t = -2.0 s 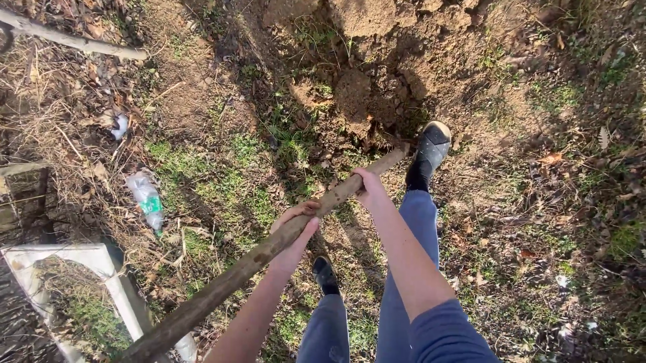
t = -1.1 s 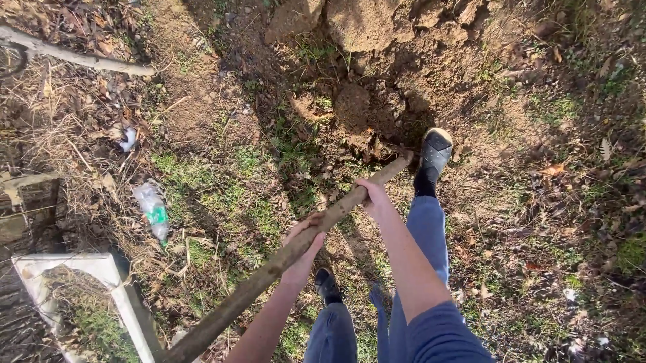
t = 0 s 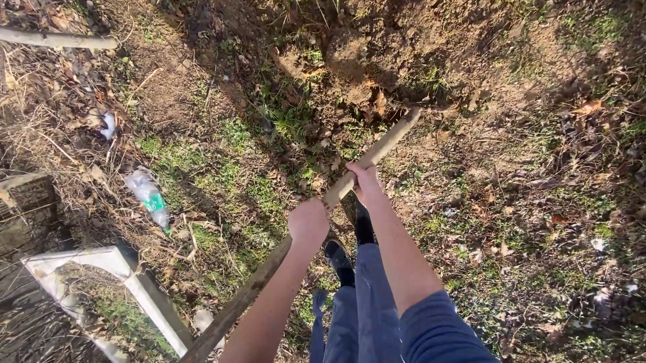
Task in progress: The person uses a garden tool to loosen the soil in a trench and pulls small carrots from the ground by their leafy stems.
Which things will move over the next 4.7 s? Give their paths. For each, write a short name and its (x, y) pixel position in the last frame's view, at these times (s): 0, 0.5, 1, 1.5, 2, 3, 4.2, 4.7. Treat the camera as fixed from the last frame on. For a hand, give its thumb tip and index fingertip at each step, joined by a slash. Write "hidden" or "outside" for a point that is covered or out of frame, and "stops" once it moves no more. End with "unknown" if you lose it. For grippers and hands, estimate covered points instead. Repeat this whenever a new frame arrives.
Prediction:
garden fork with long wooden handle: (338, 192) (342, 200) (347, 195) (354, 186) (364, 198) (381, 171) (383, 210) (390, 166)
left hand: (324, 219)/(315, 217) (321, 234)/(311, 226) (326, 236)/(317, 234) (324, 233)/(316, 228) (336, 249)/(329, 250) (330, 255)/(322, 258) (307, 303)/(302, 299) (347, 246)/(337, 239)
right hand: (348, 166)/(357, 167) (338, 184)/(352, 183) (336, 193)/(353, 187) (348, 173)/(358, 177) (357, 186)/(363, 185) (361, 168)/(369, 163) (362, 211)/(369, 211) (385, 144)/(391, 146)

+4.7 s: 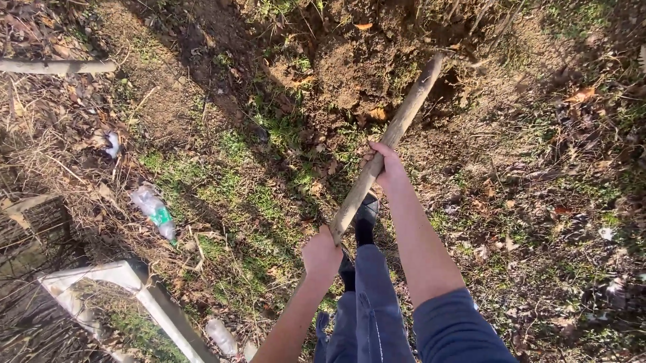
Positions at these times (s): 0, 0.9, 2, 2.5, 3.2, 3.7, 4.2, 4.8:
garden fork with long wooden handle: (376, 166) (363, 221) (380, 193) (390, 183) (370, 187) (375, 179) (372, 183) (379, 181)
left hand: (339, 247)/(329, 241) (310, 320)/(306, 317) (365, 275)/(352, 267) (385, 262)/(378, 257) (363, 232)/(353, 235) (365, 233)/(358, 223) (354, 249)/(346, 239) (356, 254)/(348, 242)
right hand: (369, 145)/(375, 146) (345, 221)/(353, 220) (369, 182)/(376, 181) (380, 167)/(388, 164) (363, 178)/(367, 179) (364, 174)/(368, 175) (356, 185)/(361, 186) (361, 182)/(368, 183)

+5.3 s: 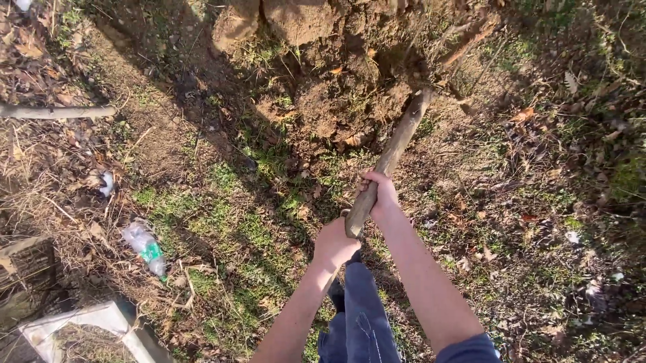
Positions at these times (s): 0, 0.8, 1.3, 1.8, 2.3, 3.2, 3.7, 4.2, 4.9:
garden fork with long wooden handle: (381, 171) (364, 231) (363, 250) (379, 261) (335, 258) (339, 229) (337, 205) (333, 176) (339, 175)
left hand: (352, 246)/(351, 239) (329, 297)/(327, 291) (329, 315)/(328, 310) (342, 282)/(345, 268) (309, 302)/(304, 293) (326, 294)/(321, 284) (334, 255)/(330, 247) (332, 225)/(327, 221) (326, 239)/(322, 225)
right hand: (361, 178)/(369, 180) (343, 236)/(354, 241) (345, 253)/(354, 257) (388, 244)/(392, 250) (328, 249)/(330, 251) (326, 228)/(331, 228) (327, 201)/(331, 201) (327, 181)/(331, 181) (331, 190)/(337, 190)

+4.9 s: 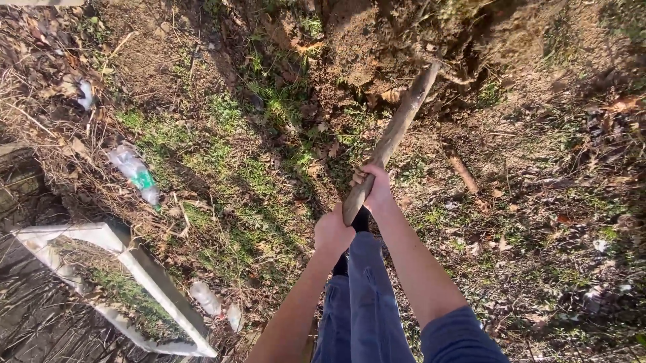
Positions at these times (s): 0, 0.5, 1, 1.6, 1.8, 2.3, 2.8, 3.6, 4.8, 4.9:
garden fork with long wooden handle: (378, 161) (403, 182) (391, 183) (308, 233) (277, 210) (234, 189) (236, 176) (268, 18) stops
left hand: (345, 231)/(341, 208) (359, 248)/(356, 222) (343, 250)/(340, 236) (294, 301)/(289, 290) (278, 282)/(260, 256) (253, 222)/(236, 204) (244, 206)/(233, 198) (343, 108)/(343, 96) outside outside
right hand: (361, 170)/(368, 171) (386, 181)/(393, 181) (371, 183)/(369, 179) (288, 233)/(298, 229) (280, 214)/(295, 205) (338, 202)/(345, 196) (360, 193)/(367, 188) (372, 126)/(377, 122) outside outside

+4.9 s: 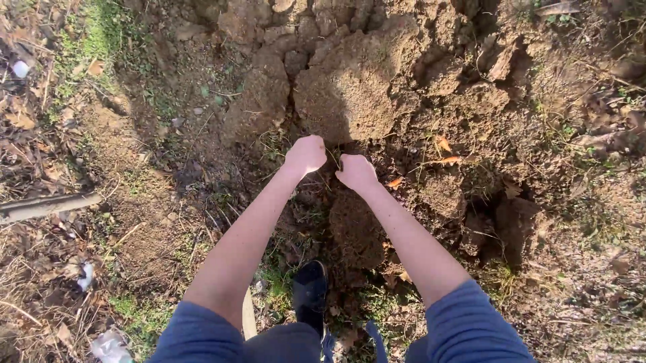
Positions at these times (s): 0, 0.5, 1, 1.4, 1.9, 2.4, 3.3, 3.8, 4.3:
bunch of small carrots with leafy stems: (394, 182) (356, 171) (398, 159) (372, 157) (387, 153) (418, 137) (431, 144) (425, 137) (405, 143)
left hand: (319, 155)/(322, 155) (318, 160)/(322, 160) (397, 157)/(399, 149) (369, 146)/(373, 140) (384, 128)/(384, 130) (418, 111)/(418, 105) (430, 111)/(432, 116) (432, 108)/(429, 102) (410, 126)/(402, 115)
right hand: (339, 176)/(345, 170) (352, 174)/(358, 157) (399, 158)/(402, 142) (396, 183)/(392, 180) (417, 140)/(418, 130) (454, 123)/(457, 112) (450, 125)/(453, 116) (468, 127)/(464, 113) (449, 143)/(454, 134)

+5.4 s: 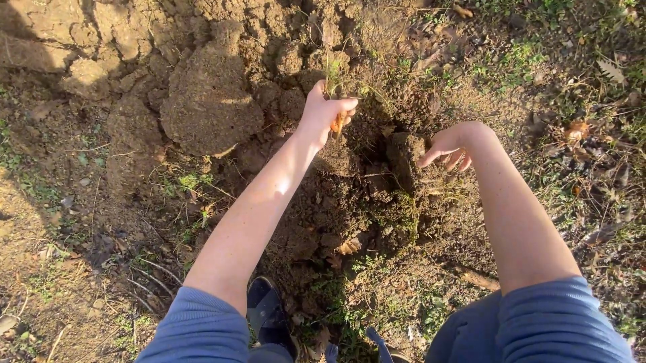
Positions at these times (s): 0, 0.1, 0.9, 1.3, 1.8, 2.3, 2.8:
bunch of small carrots with leafy stems: (339, 116) (342, 117) (315, 112) (286, 107) (290, 106) (297, 100) (286, 98)
grassy clod of soil: (402, 187) (402, 187) (385, 172) (318, 144) (316, 127) (321, 118) (303, 110)
left hand: (355, 102)/(328, 85) (358, 105)/(330, 86) (329, 94)/(315, 70) (314, 118)/(278, 93) (311, 121)/(276, 98) (306, 113)/(297, 100) (300, 117)/(282, 98)
right hand: (414, 167)/(433, 148) (405, 171)/(429, 152) (376, 126)/(388, 118) (330, 112)/(336, 123) (314, 122)/(337, 92) (321, 133)/(333, 104) (307, 115)/(319, 97)

